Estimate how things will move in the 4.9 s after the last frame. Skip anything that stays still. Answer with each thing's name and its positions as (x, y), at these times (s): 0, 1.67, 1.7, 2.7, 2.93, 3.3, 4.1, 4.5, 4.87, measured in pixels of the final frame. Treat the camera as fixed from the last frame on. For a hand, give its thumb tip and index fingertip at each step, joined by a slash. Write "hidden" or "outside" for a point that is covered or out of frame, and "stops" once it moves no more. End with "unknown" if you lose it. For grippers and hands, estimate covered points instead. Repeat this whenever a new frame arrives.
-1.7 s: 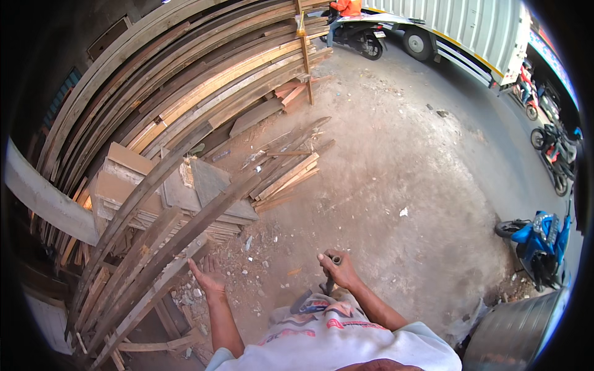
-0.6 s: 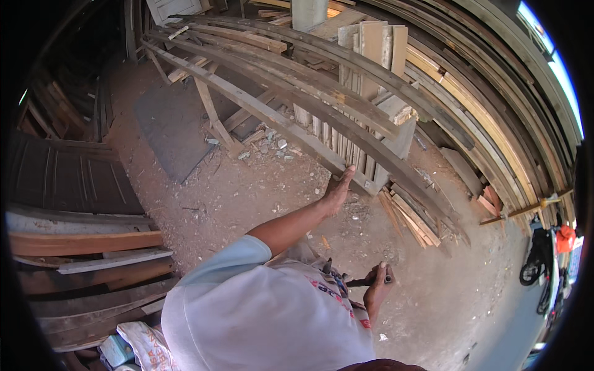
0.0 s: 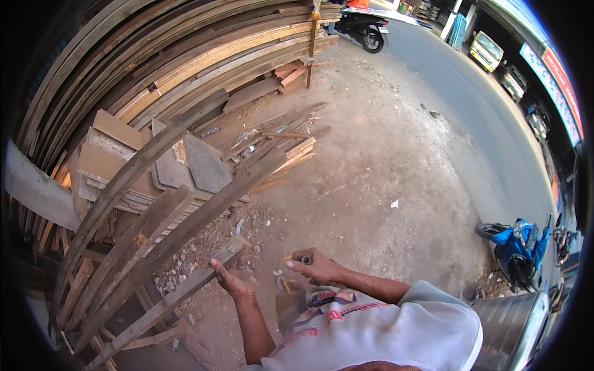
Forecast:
claw hammer with black wrapped handle: (299, 263) (297, 328) (292, 331) (103, 362) (89, 366) (81, 367) (88, 364) (97, 367) (104, 363)
long grey wooden batten with nails: (148, 318) (107, 347) (107, 347) (107, 347) (107, 347) (107, 347) (107, 347) (107, 347) (99, 364)
left hand: (212, 263)/(215, 252) (272, 351)/(276, 355) (271, 354)/(275, 358) outside outside outside (92, 358)/(91, 350) (88, 354)/(81, 346) (110, 364)/(98, 345)
right hand: (286, 264)/(296, 273) (282, 333)/(290, 329) (277, 337)/(285, 333) (87, 356)/(87, 349) unknown

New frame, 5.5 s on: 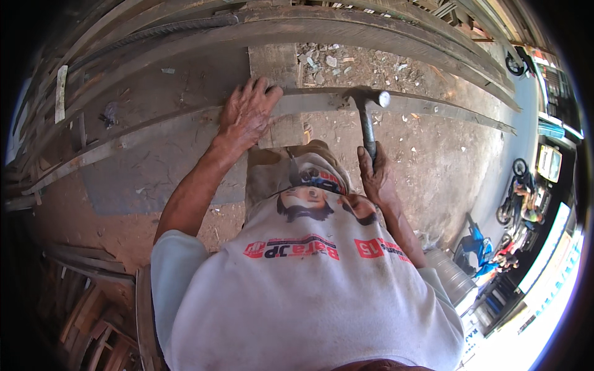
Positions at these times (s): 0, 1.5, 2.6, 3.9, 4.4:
claw hammer with black wrapped handle: (368, 134) (394, 162) (412, 162) (407, 178) (445, 170)
long grey wooden batten with nails: (172, 122) (177, 125) (178, 123) (170, 110) (198, 97)
left hand: (275, 116)/(273, 94) (281, 116)/(280, 91) (277, 110)/(281, 92) (269, 109)/(267, 74) (205, 122)/(187, 78)
right hand: (367, 148)/(369, 154) (377, 179)/(368, 178) (385, 166)/(376, 169) (413, 182)/(408, 155) (430, 171)/(431, 169)

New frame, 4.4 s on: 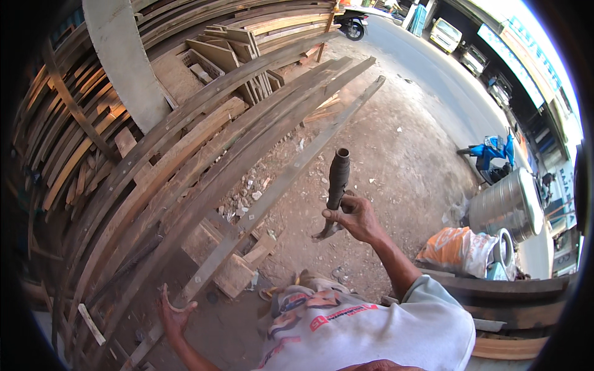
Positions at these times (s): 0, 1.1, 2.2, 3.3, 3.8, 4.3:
claw hammer with black wrapped handle: (335, 197) (217, 237) (190, 249) (211, 218) (183, 253) (252, 194)
long grey wooden batten with nails: (187, 294) (177, 309) stops
left hand: (197, 306)/(167, 287) (203, 300)/(178, 292) stops
right hand: (322, 213)/(330, 207) (214, 249)/(223, 237) (190, 266)/(199, 249) (179, 201)/(196, 206) (174, 267)/(176, 251) (231, 140)/(240, 150)

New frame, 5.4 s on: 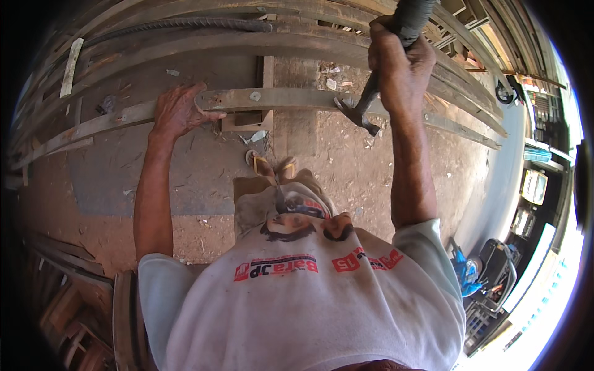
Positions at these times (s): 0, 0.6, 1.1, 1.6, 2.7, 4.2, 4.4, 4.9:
claw hammer with black wrapped handle: (381, 72) (333, 49) (416, 91) (442, 126) (321, 125) (226, 89) (235, 87) (245, 102)
left hand: (222, 122)/(201, 90) (223, 118)/(203, 88) (224, 114)/(204, 84) (220, 118)/(200, 86) (212, 150)/(192, 122) (184, 78)/(178, 73) (195, 88)/(188, 84) (211, 102)/(201, 73)
right hand: (371, 26)/(371, 31) (290, 48)/(306, 48) (477, 48)/(473, 60) (510, 127)/(502, 137) (488, 158)/(450, 101) (253, 106)/(263, 87) (270, 100)/(276, 84) (258, 118)/(269, 105)

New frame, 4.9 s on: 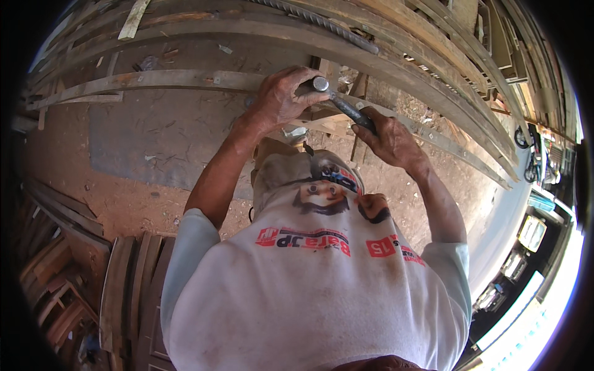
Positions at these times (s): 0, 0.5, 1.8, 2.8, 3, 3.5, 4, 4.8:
claw hammer with black wrapped handle: (353, 112) (343, 128) (355, 174) (360, 168) (340, 168) (360, 191) (343, 165) (345, 152)
long grey wooden batten with nails: (258, 83) (253, 87) (244, 92) (243, 90) (242, 93) (244, 89) (246, 79) (243, 88)
left hand: (325, 101)/(320, 72) (255, 101)/(255, 78) (252, 105)/(262, 83) (251, 105)/(260, 85) (253, 106)/(263, 84) (252, 102)/(265, 81) (258, 100)/(262, 80) (258, 99)/(263, 80)
right hand: (358, 129)/(364, 119) (335, 132)/(340, 138) (329, 167)/(327, 170) (322, 155)/(318, 160) (319, 158)/(320, 165) (324, 163)/(325, 165) (337, 172)/(344, 159) (334, 151)/(333, 153)

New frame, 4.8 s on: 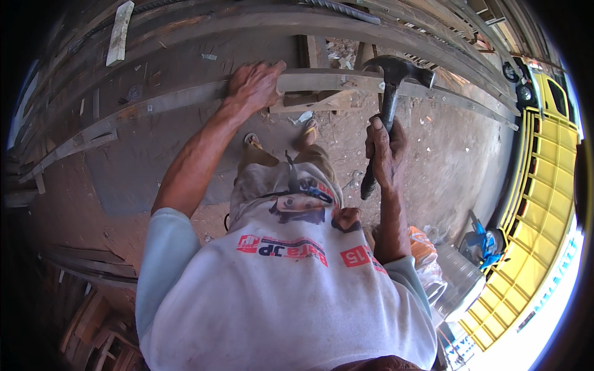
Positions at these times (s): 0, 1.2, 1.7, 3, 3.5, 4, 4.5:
claw hammer with black wrapped handle: (386, 119) (391, 103) (370, 105) (374, 147) (420, 118) (394, 55) (402, 64)
long grey wooden batten with nails: (255, 83) (255, 86) (253, 86) (285, 76) (268, 77) (260, 80) (256, 82)
left hand: (276, 89)/(276, 70) (276, 90)/(280, 71) (273, 90)/(283, 69) (337, 73)/(333, 85) (290, 98)/(289, 61) (285, 94)/(280, 70) (284, 95)/(279, 74)
right hand: (378, 120)/(373, 123) (382, 113)/(394, 114) (367, 119)/(379, 121) (385, 163)/(390, 131) (488, 115)/(468, 106) (429, 1)/(428, 17) (432, 25)/(429, 32)

